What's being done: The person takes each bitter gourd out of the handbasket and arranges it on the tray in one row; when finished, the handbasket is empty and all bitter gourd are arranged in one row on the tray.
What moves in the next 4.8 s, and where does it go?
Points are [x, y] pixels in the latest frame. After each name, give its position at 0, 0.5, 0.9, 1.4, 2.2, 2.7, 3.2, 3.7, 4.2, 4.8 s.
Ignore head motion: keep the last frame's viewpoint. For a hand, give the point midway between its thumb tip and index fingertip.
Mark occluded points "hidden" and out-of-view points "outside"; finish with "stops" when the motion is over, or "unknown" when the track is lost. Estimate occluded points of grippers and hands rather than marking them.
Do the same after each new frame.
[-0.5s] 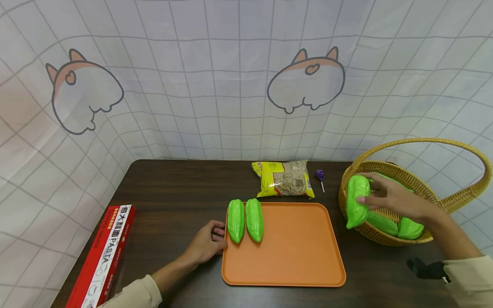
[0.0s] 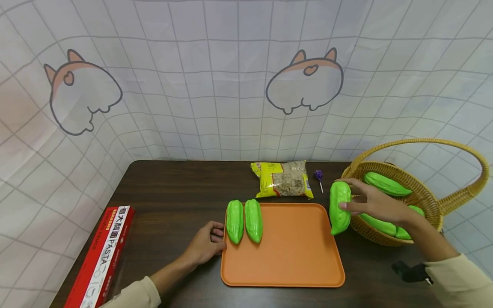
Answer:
green bitter gourd: [340, 207] [319, 210] [310, 215] [300, 219] [290, 221] [280, 223] [272, 221] [269, 221] stops
right hand: [335, 190] [314, 193] [306, 197] [295, 201] [286, 204] [277, 204] [272, 204] stops

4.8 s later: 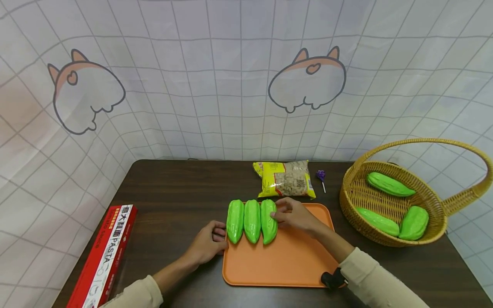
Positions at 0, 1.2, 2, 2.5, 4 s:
right hand: [271, 206] [317, 196] [368, 175] [373, 170] [369, 184]

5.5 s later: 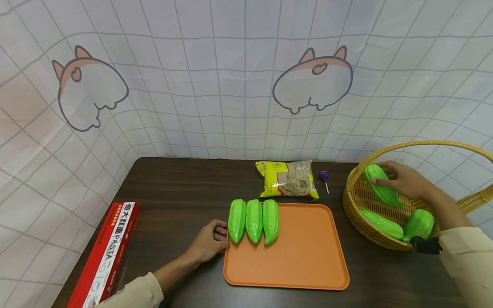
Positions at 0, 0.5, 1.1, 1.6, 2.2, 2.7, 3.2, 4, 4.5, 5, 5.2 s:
green bitter gourd: [382, 186] [383, 186] [382, 189] [379, 200] [360, 210] [349, 214] [338, 218] [315, 225] [305, 225] [297, 225] [294, 224]
right hand: [367, 171] [369, 170] [371, 173] [370, 182] [353, 192] [342, 193] [331, 198] [310, 204] [301, 203] [294, 204] [291, 202]

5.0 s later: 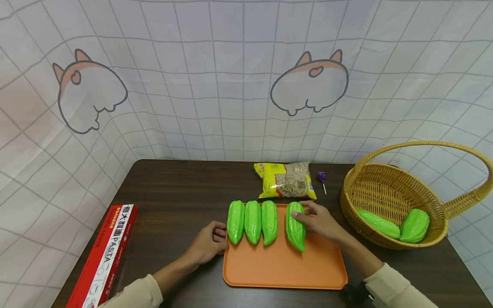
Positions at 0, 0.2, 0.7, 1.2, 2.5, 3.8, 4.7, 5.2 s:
green bitter gourd: [414, 226] [414, 226] [414, 226] [414, 226] [414, 226] [414, 226] [410, 223] [403, 222]
right hand: [292, 204] [289, 203] [285, 204] [285, 204] [306, 196] [381, 189] [389, 190] [387, 188]

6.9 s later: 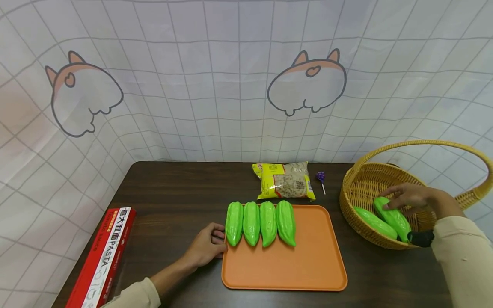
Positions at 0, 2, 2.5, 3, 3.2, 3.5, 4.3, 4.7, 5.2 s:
green bitter gourd: [393, 218] [390, 201] [386, 203] [378, 211] [374, 214] [362, 221] [335, 228] [322, 230] [316, 230]
right hand: [376, 200] [379, 180] [376, 182] [368, 188] [363, 190] [352, 196] [325, 204] [313, 206] [308, 206]

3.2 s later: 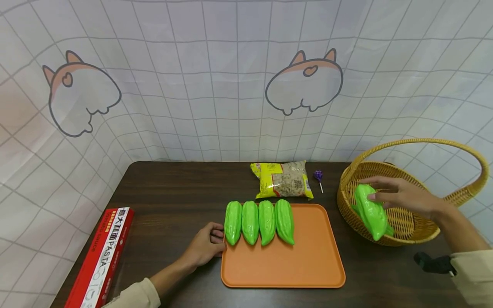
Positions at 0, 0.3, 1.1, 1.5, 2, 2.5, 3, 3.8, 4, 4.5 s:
green bitter gourd: [371, 211] [360, 219] [333, 226] [320, 228] [315, 228] [312, 225] [308, 223] [302, 222] stops
right hand: [360, 188] [349, 193] [323, 202] [312, 204] [306, 205] [304, 203] [301, 201] [296, 202] [297, 202] [300, 200]

